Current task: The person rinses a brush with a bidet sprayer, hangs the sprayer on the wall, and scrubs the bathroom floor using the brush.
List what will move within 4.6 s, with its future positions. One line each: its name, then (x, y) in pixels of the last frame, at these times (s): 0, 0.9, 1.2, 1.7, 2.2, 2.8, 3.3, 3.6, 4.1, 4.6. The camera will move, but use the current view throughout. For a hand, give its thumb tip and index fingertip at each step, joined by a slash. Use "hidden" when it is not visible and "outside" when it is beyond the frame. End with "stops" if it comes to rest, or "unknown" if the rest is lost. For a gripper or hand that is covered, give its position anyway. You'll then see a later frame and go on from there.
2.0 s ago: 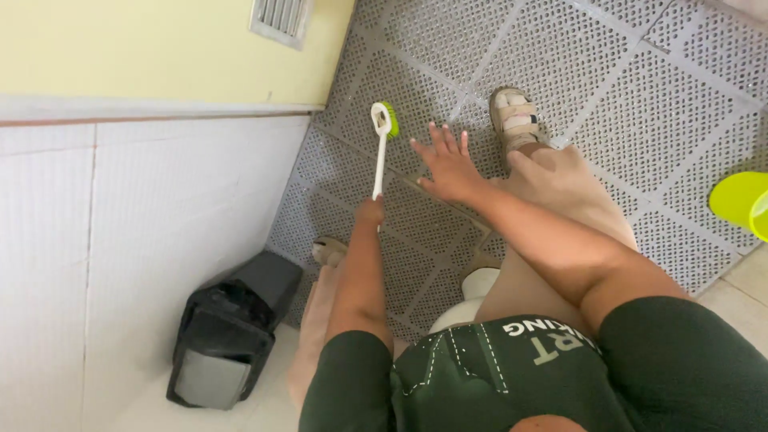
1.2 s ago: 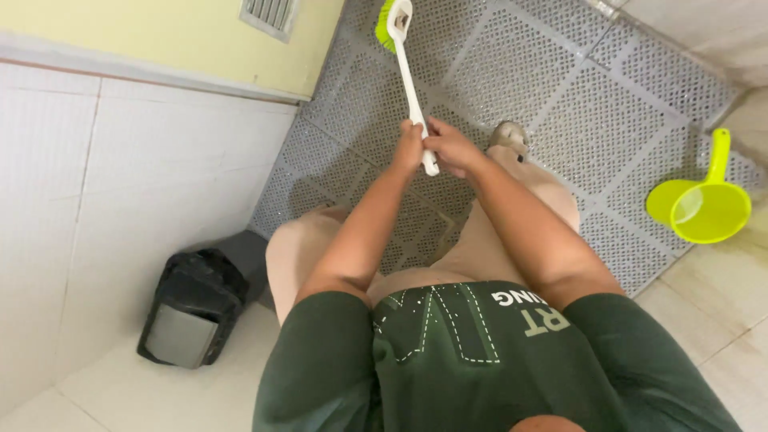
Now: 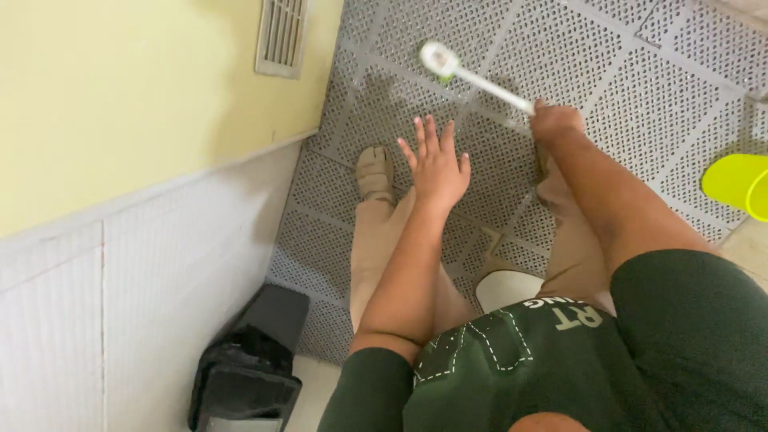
white long-handled brush with green bristles: (482, 84) (523, 49) (524, 23) outside outside (414, 72) (410, 82) (444, 24) outside outside
left hand: (464, 156)/(447, 124) (459, 137)/(439, 104) (460, 137)/(438, 104) stops
right hand: (536, 116)/(540, 112) (541, 101)/(549, 95) (551, 70)/(564, 57) (538, 55)/(552, 50) (508, 60)/(515, 55) (458, 107)/(463, 97) (460, 106)/(467, 97) (487, 64)/(501, 61) (485, 48)/(499, 43) (486, 49)/(498, 40)

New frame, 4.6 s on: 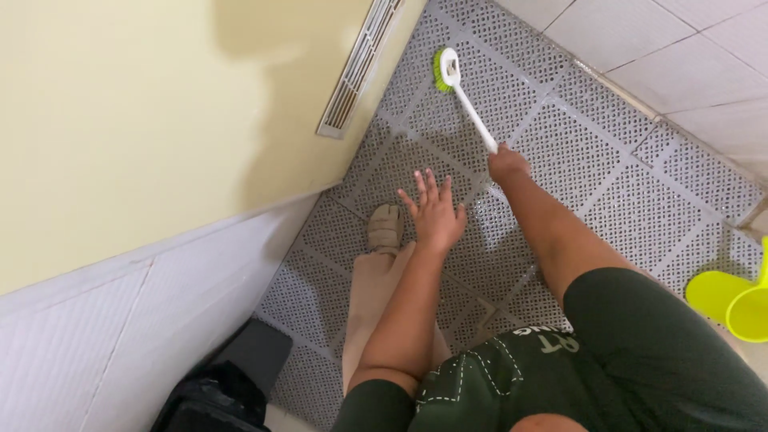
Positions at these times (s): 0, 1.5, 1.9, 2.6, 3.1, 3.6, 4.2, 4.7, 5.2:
white long-handled brush with green bristles: (469, 108) (512, 117) (513, 157) (502, 121) (505, 95) (505, 90) (475, 92) (463, 81) (504, 84)
right hand: (490, 155)/(501, 152) (522, 163)/(535, 165) (546, 194)/(558, 195) (519, 169)/(529, 174) (516, 144)/(529, 146) (519, 133)/(532, 136) (497, 138)/(505, 134) (488, 124)/(498, 122) (520, 131)/(530, 130)

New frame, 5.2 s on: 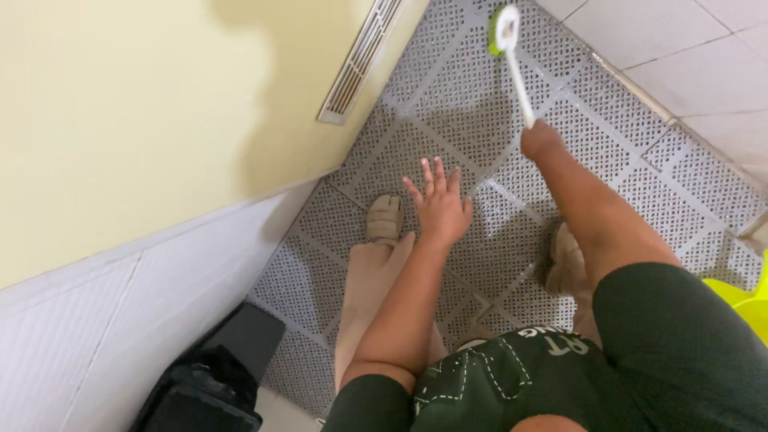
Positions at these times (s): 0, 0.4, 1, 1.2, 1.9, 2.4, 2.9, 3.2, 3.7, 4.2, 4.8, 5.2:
white long-handled brush with green bristles: (517, 77) (561, 90) (545, 150) (444, 195) (523, 157) (518, 152) (526, 143) (446, 164) (448, 145) (534, 118) (435, 176) (492, 107)
left hand: (467, 200)/(453, 169) (467, 196)/(454, 166) (476, 196)/(469, 162) (475, 196)/(470, 161) (472, 196)/(468, 161) (468, 197)/(462, 164) stops
right hand: (527, 128)/(537, 127) (541, 144)/(553, 148) (517, 194)/(528, 202) (479, 229)/(489, 227) (515, 207)/(519, 206) (521, 196)/(530, 206) (531, 189)/(539, 197) (475, 199)/(485, 197) (469, 196)/(475, 188) (534, 167)/(545, 165) (487, 200)/(475, 189) (493, 163)/(496, 143)

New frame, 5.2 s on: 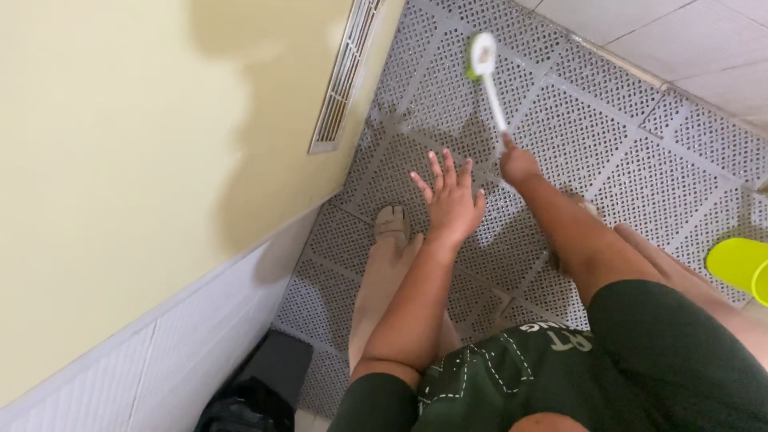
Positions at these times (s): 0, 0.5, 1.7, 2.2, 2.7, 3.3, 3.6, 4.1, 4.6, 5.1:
white long-handled brush with green bristles: (492, 96) (485, 76) (484, 100) (490, 83) (494, 121) (460, 73) (458, 96) (437, 131) (438, 110) (454, 88)
right hand: (503, 152)/(503, 131) (503, 127)/(503, 106) (525, 164)/(518, 134) (515, 136)/(516, 113) (527, 189)/(523, 161) (489, 136)/(489, 107) (492, 162)/(494, 131) (464, 178)/(457, 149) (456, 179)/(448, 154) (469, 163)/(467, 136)

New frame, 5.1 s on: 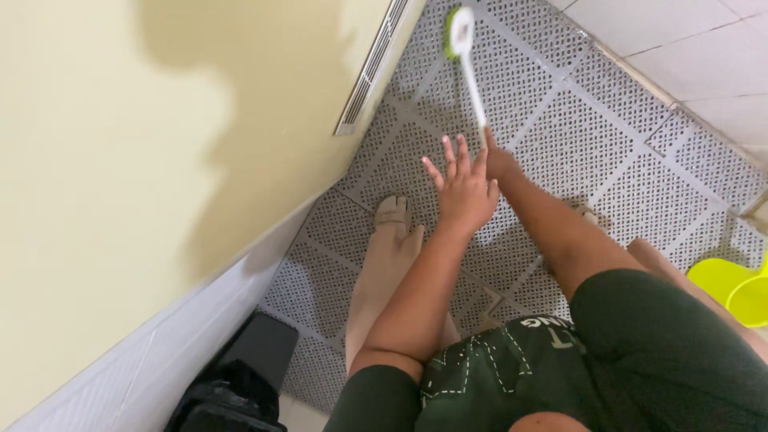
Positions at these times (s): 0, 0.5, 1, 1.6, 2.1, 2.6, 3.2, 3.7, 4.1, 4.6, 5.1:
white long-handled brush with green bristles: (470, 82) (504, 70) (517, 74) (467, 113) (474, 124) (519, 114) (448, 122) (486, 84) (451, 167) (442, 175) (458, 154)
left hand: (494, 181)/(482, 145) (493, 181)/(483, 148) (492, 183)/(481, 149) (493, 181)/(485, 146) (495, 185)/(485, 150) (509, 190)/(492, 164) (437, 178)/(429, 164) (456, 140)/(450, 124) (420, 221)/(413, 205) (418, 215)/(407, 221) (429, 214)/(421, 201)
right hand: (474, 159)/(475, 133) (507, 143)/(521, 115) (515, 144)/(523, 126) (498, 174)/(509, 160) (495, 183)/(506, 179) (519, 173)/(536, 171) (510, 193)/(528, 156) (503, 198)/(522, 160) (509, 200)/(525, 166) stops

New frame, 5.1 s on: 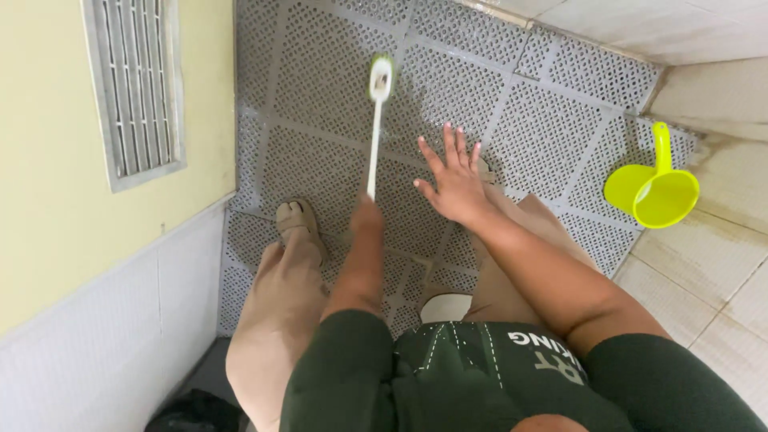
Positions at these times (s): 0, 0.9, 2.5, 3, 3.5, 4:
white long-handled brush with green bristles: (376, 132) (393, 57) (363, 104) (351, 140) (354, 160) (348, 143)
left hand: (373, 203)/(363, 193) (389, 124)/(381, 122) (351, 172)/(345, 174) (348, 191)/(358, 206) (357, 208)/(362, 213) (360, 192)/(354, 192)

